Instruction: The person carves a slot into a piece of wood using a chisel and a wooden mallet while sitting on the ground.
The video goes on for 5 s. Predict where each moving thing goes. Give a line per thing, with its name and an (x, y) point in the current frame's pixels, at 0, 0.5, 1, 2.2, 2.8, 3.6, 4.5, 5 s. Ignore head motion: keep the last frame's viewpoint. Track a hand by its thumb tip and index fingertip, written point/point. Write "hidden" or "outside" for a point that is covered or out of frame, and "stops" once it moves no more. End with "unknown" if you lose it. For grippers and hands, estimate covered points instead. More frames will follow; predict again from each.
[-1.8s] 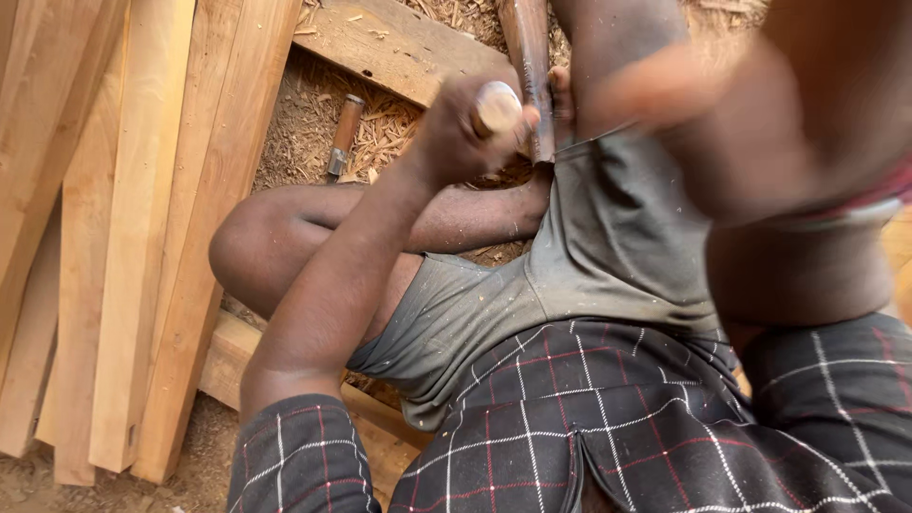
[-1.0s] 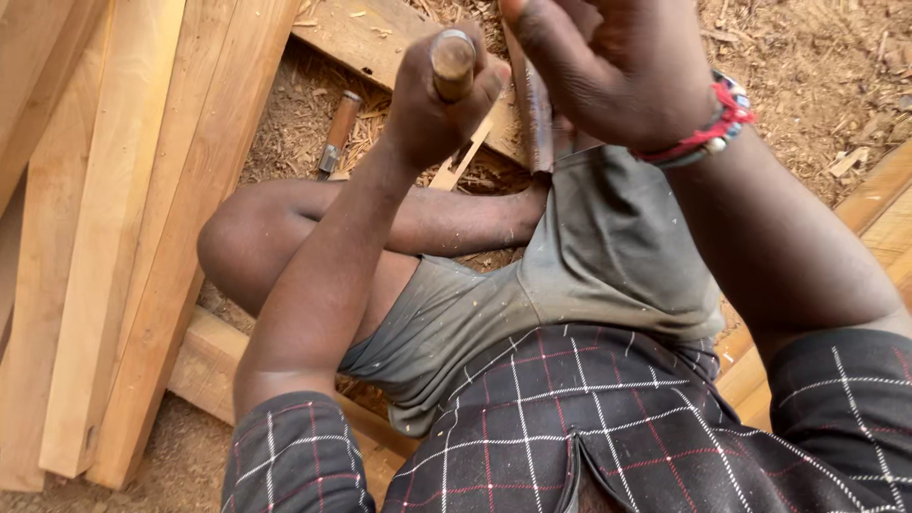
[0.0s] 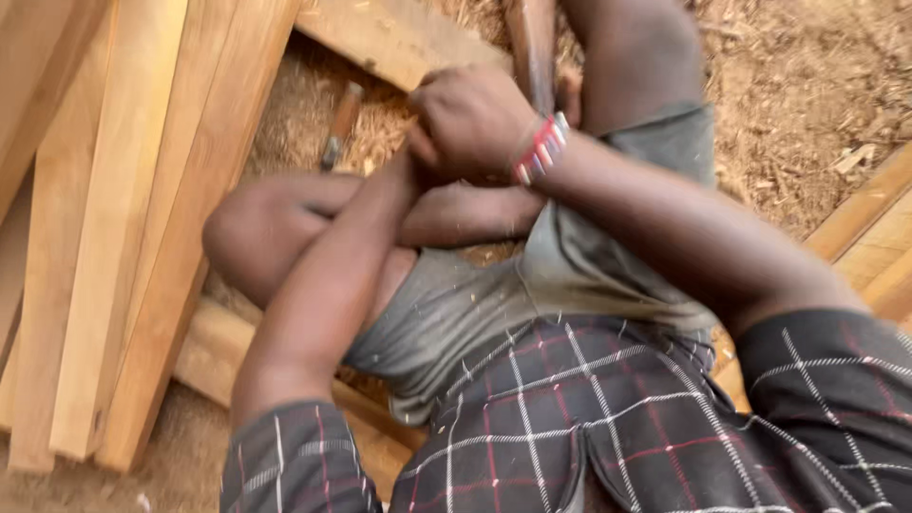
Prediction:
wood-handled chisel with blue collar: hidden hidden hidden hidden (473, 31) (525, 136) (481, 146) (477, 147)
left hand: (456, 80)/(476, 74) (498, 141)/(491, 103) (504, 99)/(493, 59) (516, 127)/(510, 115) (486, 64)/(463, 30) (590, 122)/(542, 79) (574, 128)/(548, 93) (559, 106)/(539, 94)
right hand: (406, 134)/(434, 120) (389, 143)/(420, 106) (395, 97)/(414, 57) (383, 145)/(415, 110) outside/(499, 5) outside/(507, 1) (370, 119)/(362, 100) (421, 112)/(420, 100)

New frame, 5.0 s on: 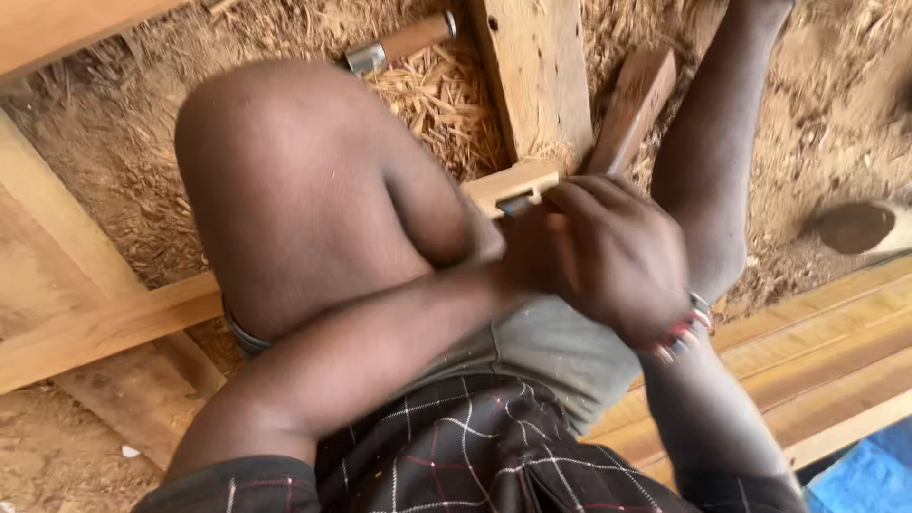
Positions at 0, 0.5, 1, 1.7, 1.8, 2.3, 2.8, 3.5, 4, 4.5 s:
wood-handled chisel with blue collar: (530, 218) (534, 214) (535, 209) (531, 208) (533, 209) (590, 254) (537, 220) (524, 211) (516, 206) (478, 162)
left hand: (627, 261)/(620, 237) (629, 259)/(629, 229) (610, 247)/(608, 218) (630, 250)/(625, 224) (627, 245)/(620, 219) (685, 308)/(664, 282) (659, 250)/(636, 239) (630, 252)/(626, 220) (630, 262)/(624, 242) (620, 237)/(610, 225)
right hand: (575, 219)/(572, 195) (559, 240)/(567, 219) (545, 230)/(563, 194) (531, 225)/(555, 194) (537, 221)/(558, 195) (671, 280)/(679, 232) (561, 241)/(573, 178) (537, 221)/(551, 186) (531, 240)/(555, 199) (539, 231)/(559, 187)

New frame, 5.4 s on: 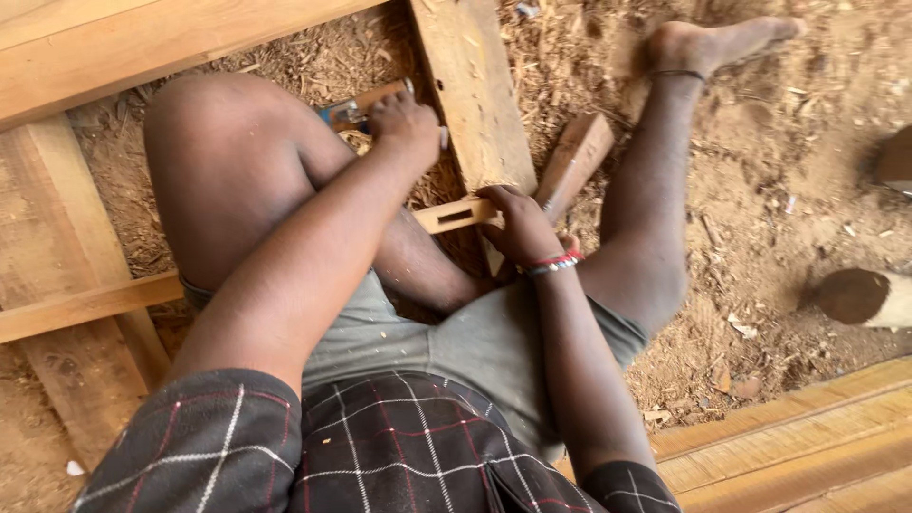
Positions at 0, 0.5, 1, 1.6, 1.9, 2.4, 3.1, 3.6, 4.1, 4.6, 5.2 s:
wood-handled chisel with blue collar: (356, 111) (402, 177) (402, 177) (402, 177) (402, 177) (402, 177) (402, 177) (402, 177) (402, 177) (402, 177) (427, 208)
long wooden slat with slot: (445, 217) (446, 229) (443, 230) (448, 220) (450, 225) (446, 222) (449, 219) (439, 211) (431, 227) (455, 227) (463, 227)
left hand: (438, 137)/(412, 108) (284, 129)/(280, 116) (208, 277)/(199, 285) (223, 261)/(214, 258) (233, 294)/(223, 286) (201, 274)/(200, 247) (422, 103)/(425, 88) (438, 105)/(451, 84) (399, 118)/(402, 101) (412, 192)/(409, 176) (410, 214)/(405, 196)
right hand: (482, 226)/(477, 189) (467, 223)/(485, 203) (464, 196)/(484, 192) (484, 212)/(490, 164) (475, 221)/(485, 188) (474, 204)/(473, 189) (485, 229)/(486, 212) (461, 225)/(467, 219) (455, 220)/(459, 218) (494, 207)/(506, 209) (501, 229)/(514, 218)

